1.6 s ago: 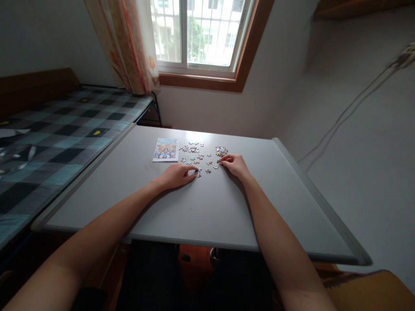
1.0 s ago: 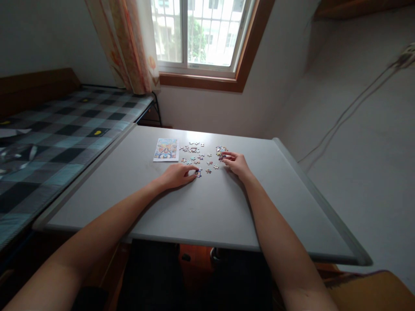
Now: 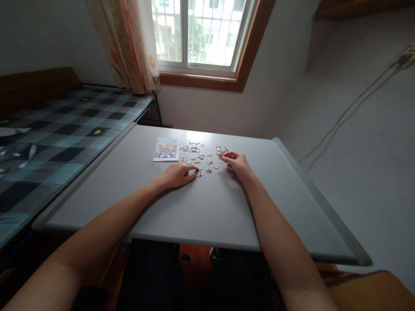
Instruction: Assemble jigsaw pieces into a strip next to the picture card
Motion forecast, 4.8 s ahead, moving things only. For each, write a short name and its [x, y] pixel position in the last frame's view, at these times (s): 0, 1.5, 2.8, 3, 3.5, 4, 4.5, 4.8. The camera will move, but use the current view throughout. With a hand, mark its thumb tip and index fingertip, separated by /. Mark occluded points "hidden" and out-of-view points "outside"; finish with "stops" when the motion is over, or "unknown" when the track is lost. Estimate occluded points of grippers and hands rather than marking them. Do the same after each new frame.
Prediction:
small pinkish jigsaw piece: [222, 157] [220, 157] [217, 173] stops
right hand: [220, 158]/[223, 158] [220, 158]/[222, 158] [218, 171]/[219, 170] [217, 171]/[218, 170] [211, 164]/[209, 161] [215, 161]/[213, 159] [220, 160]/[216, 160] [217, 162]/[214, 161]

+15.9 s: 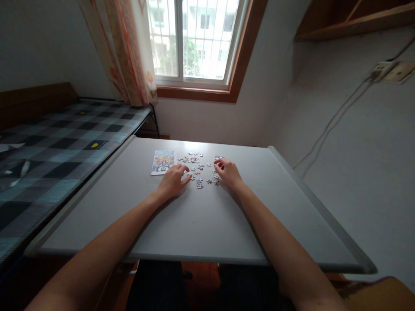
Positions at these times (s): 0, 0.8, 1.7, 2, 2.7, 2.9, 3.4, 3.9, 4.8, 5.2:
dark jigsaw piece: hidden [194, 159] [202, 172] [199, 172] stops
left hand: [190, 175]/[188, 173] [198, 186]/[190, 193] [195, 178]/[195, 175] [196, 180]/[197, 171] [196, 177]/[196, 174] stops
right hand: [215, 166]/[213, 165] [193, 159]/[195, 158] [202, 175]/[202, 172] [200, 175]/[200, 172] stops

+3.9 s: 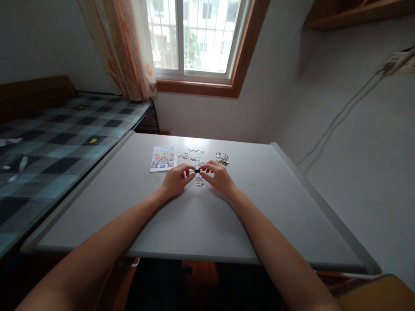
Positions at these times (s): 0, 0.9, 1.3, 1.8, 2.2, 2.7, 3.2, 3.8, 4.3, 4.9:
dark jigsaw piece: [197, 171] [197, 171] [197, 172] [198, 172] [198, 172] [198, 172] [197, 172] [202, 174] [210, 185] [210, 186]
left hand: [194, 174]/[195, 171] [194, 174]/[195, 171] [194, 174]/[195, 172] [195, 174]/[195, 172] [195, 175]/[195, 172] [195, 175]/[196, 172] [195, 175]/[196, 173] [196, 176]/[197, 172] [199, 185]/[202, 182] [198, 184]/[200, 182]
right hand: [200, 173]/[199, 171] [200, 174]/[199, 171] [200, 174]/[199, 172] [200, 174]/[199, 173] [200, 174]/[199, 173] [201, 175]/[199, 174] [201, 176]/[198, 174] [205, 178]/[204, 177] [214, 187]/[212, 186] [212, 174]/[211, 174]

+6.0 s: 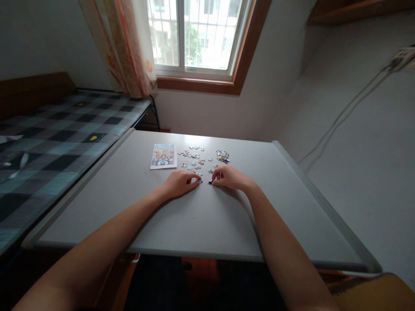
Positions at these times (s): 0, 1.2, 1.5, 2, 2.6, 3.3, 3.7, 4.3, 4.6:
left hand: [199, 182]/[201, 180] [199, 183]/[201, 180] [199, 182]/[201, 180] [198, 182]/[200, 180] [194, 172]/[194, 173] [195, 175]/[195, 176] [195, 175]/[196, 176] [189, 165]/[189, 168] [181, 161]/[184, 159]
right hand: [213, 184]/[213, 182] [213, 184]/[212, 182] [213, 183]/[212, 183] [211, 179]/[212, 180] [198, 158]/[198, 157] [194, 156]/[195, 155] [193, 158]/[195, 156] [209, 154]/[211, 151] [213, 153]/[214, 146]

